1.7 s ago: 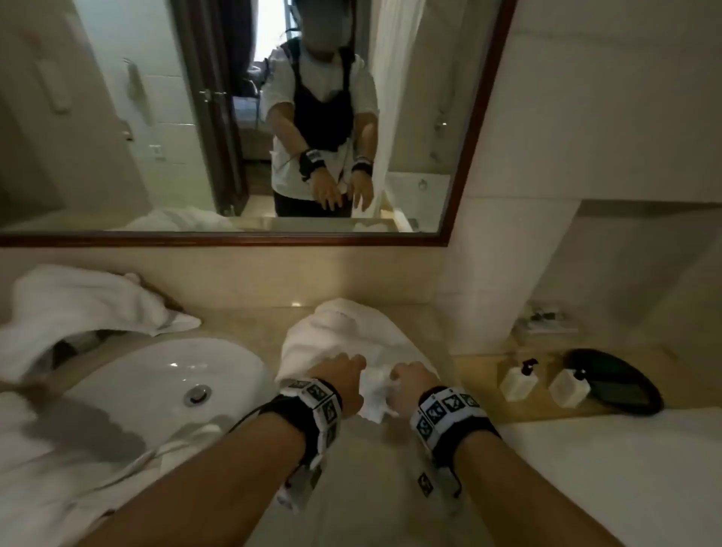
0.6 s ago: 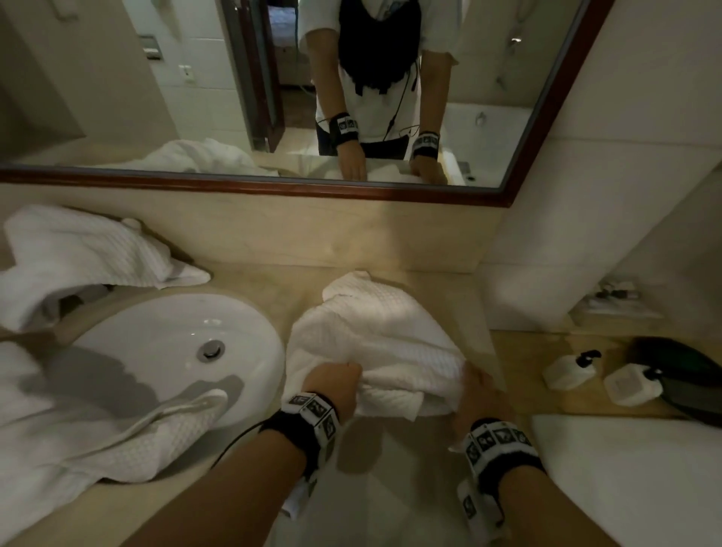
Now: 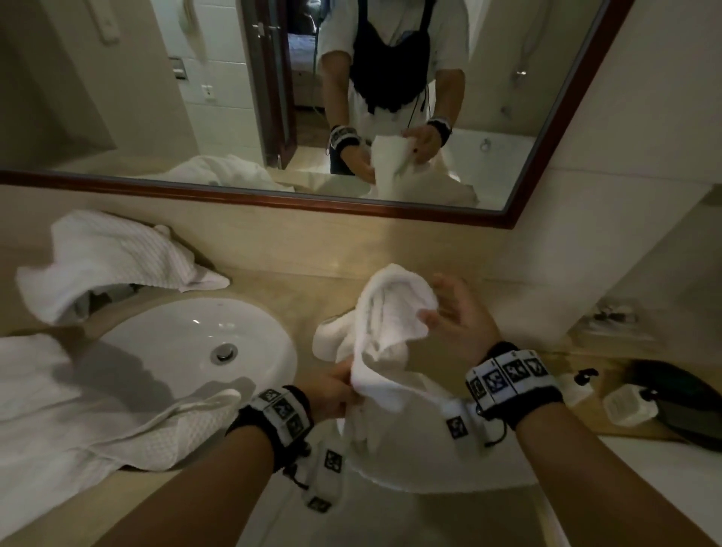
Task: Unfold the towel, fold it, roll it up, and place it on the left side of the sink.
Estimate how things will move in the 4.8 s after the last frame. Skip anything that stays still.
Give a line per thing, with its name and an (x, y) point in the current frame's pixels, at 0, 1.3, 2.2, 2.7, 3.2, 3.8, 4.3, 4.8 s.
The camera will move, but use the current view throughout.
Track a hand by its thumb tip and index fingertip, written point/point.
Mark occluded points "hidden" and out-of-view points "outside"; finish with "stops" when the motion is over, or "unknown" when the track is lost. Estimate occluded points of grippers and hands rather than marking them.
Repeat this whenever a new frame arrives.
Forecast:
white textured towel: (395, 378) (392, 423) (388, 431) (394, 432) (396, 422) (389, 411) (391, 434) (394, 438)
left hand: (366, 409)/(381, 364) (328, 371)/(314, 360) (355, 361)/(346, 370) (375, 375)/(361, 359) (376, 382)/(369, 348) (341, 353)/(326, 342) (330, 387)/(319, 362) (329, 365)/(350, 354)
right hand: (414, 308)/(428, 279) (484, 434)/(498, 416) (429, 364)/(452, 363) (422, 401)/(435, 380) (462, 347)/(466, 346) (454, 350)/(465, 335) (422, 378)/(447, 349) (435, 365)/(446, 362)

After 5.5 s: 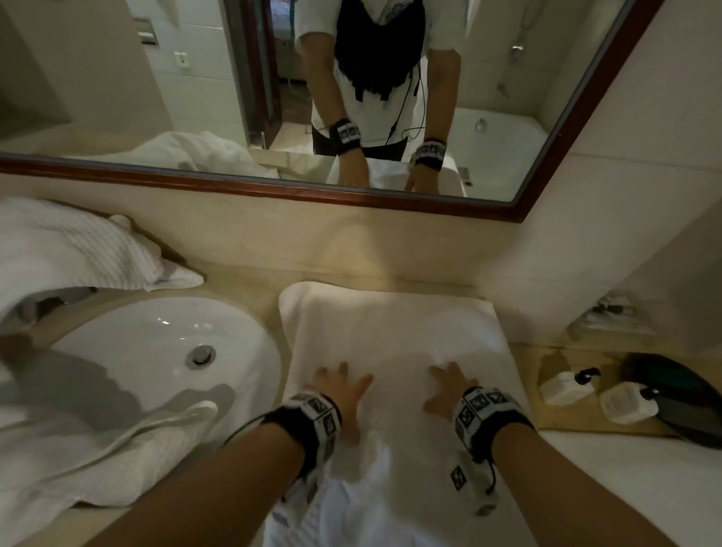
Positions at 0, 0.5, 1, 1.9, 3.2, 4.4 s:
white textured towel: (395, 423) (375, 428) (370, 445) (368, 439) (381, 436) (379, 463)
left hand: (358, 438)/(369, 368) (302, 359)/(307, 335) (344, 427)/(322, 427) (324, 479)/(329, 393) (241, 489)/(234, 455) outside/(323, 489)
right hand: (421, 402)/(434, 365) (377, 422)/(385, 375) (349, 422)/(386, 371) (373, 422)/(397, 372) (332, 480)/(335, 436) (324, 506)/(340, 445)

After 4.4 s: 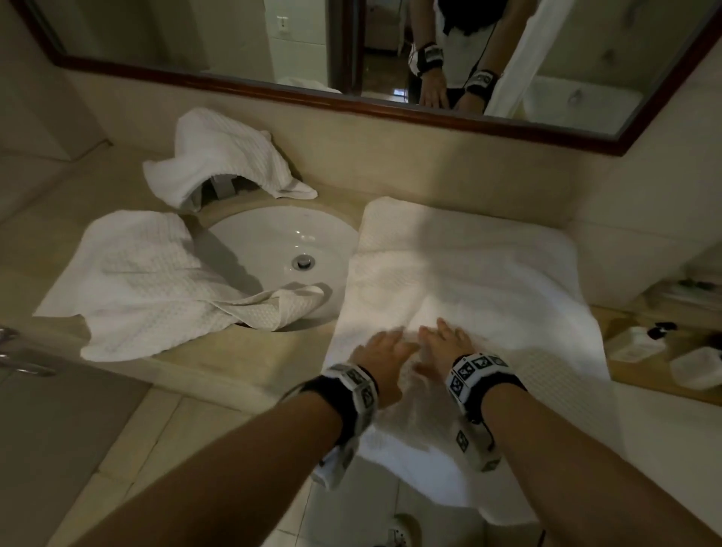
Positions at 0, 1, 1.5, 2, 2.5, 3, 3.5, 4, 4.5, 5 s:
white textured towel: (463, 333) (476, 340) (440, 336) (358, 329) (436, 339) (485, 349) (471, 306) (474, 311) (472, 305) (452, 295)
left hand: (402, 391)/(417, 341) (499, 370)/(491, 331) (415, 314)/(411, 308) (335, 321)/(328, 326) (418, 339)/(418, 321) (450, 336)/(447, 325) (441, 307)/(436, 313) (435, 287)/(432, 284) (455, 244)/(440, 243) (435, 232)/(436, 201)
right hand: (411, 362)/(424, 327) (586, 381)/(599, 371) (441, 288)/(436, 263) (353, 313)/(357, 315) (453, 327)/(470, 312) (560, 296)/(591, 317) (502, 222)/(504, 225) (526, 286)/(538, 280) (528, 260)/(532, 261) (498, 248)/(503, 241)

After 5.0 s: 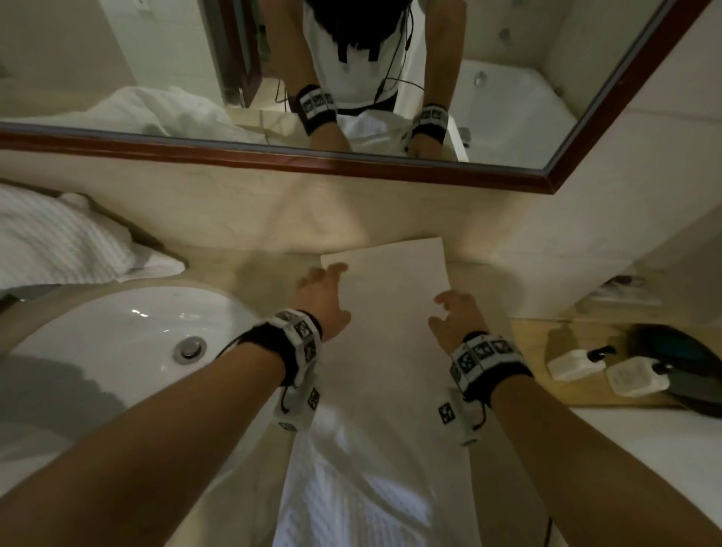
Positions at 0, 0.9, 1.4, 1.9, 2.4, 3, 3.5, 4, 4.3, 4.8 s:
white textured towel: (381, 395) (389, 445) (367, 489) (377, 470) (396, 448) (398, 455) (399, 475) (389, 508) (387, 517) (386, 468)
left hand: (348, 313)/(345, 266) (380, 524)/(374, 508) outside outside/(338, 497) (381, 503)/(367, 397) (400, 507)/(384, 473) (379, 484)/(375, 445) (333, 534)/(332, 514) outside outside/(368, 524)
right hand: (429, 318)/(434, 302) (399, 481)/(404, 456) (351, 546)/(394, 454) outside/(406, 473) (425, 418)/(424, 392) (467, 526)/(486, 494) outside outside outside outside/(424, 501)

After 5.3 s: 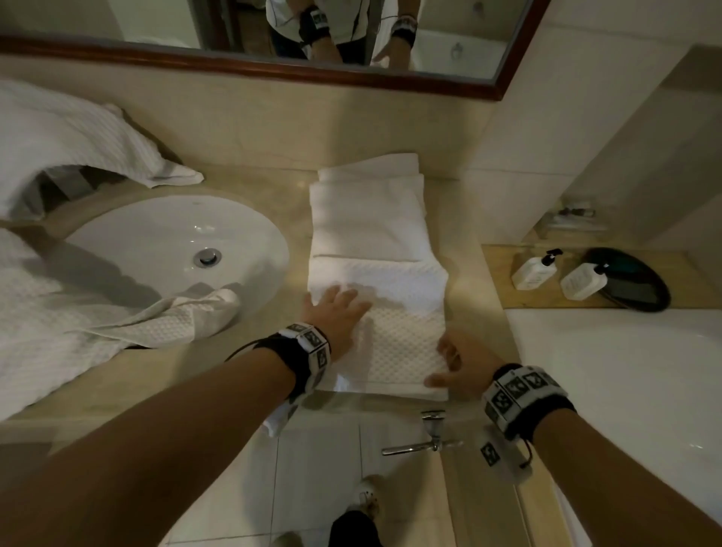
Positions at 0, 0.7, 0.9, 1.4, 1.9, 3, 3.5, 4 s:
white textured towel: (376, 282) (372, 290) (374, 294) (374, 298) (371, 299) (367, 292) stops
left hand: (353, 336)/(367, 300) (327, 391)/(322, 390) (318, 406)/(321, 406) (324, 414)/(336, 387) (324, 396)/(329, 386) (352, 388)/(351, 372) (344, 402)/(354, 368) (351, 380)/(350, 363)
right hand: (424, 378)/(438, 352) (447, 401)/(445, 384) (444, 413)/(441, 400) (419, 441)/(414, 396) (429, 396)/(428, 391) (426, 403)/(413, 380) (400, 384)/(397, 376) (401, 404)/(396, 371)

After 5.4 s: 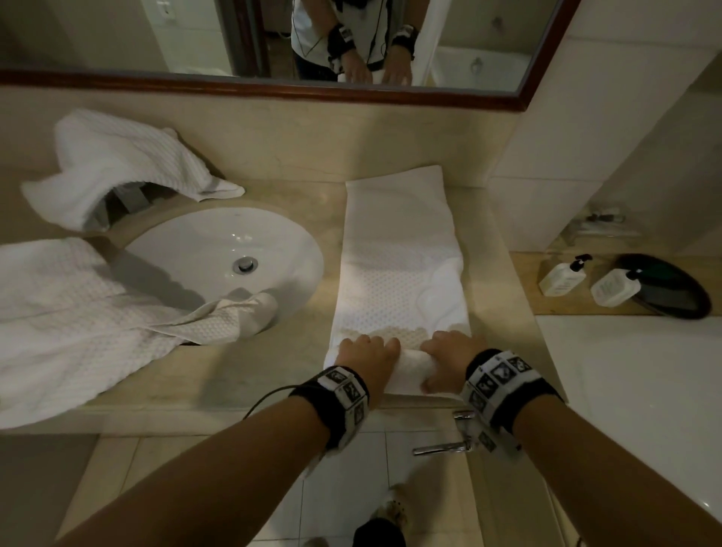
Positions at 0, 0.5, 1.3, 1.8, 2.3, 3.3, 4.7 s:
white textured towel: (400, 293) (400, 291) (397, 290) (398, 284) (402, 281) (402, 267) (413, 276)
left hand: (381, 389)/(388, 350) (387, 364)/(392, 330) (384, 372)/(389, 364) (401, 367)/(404, 320) (393, 352)/(403, 313) (397, 320)/(394, 310) (404, 336)/(415, 275)
right hand: (419, 386)/(421, 358) (415, 392)/(417, 332) (426, 377)/(422, 341) (429, 363)/(415, 337) (422, 374)/(416, 293) (420, 321)/(415, 294) (438, 325)/(421, 281)

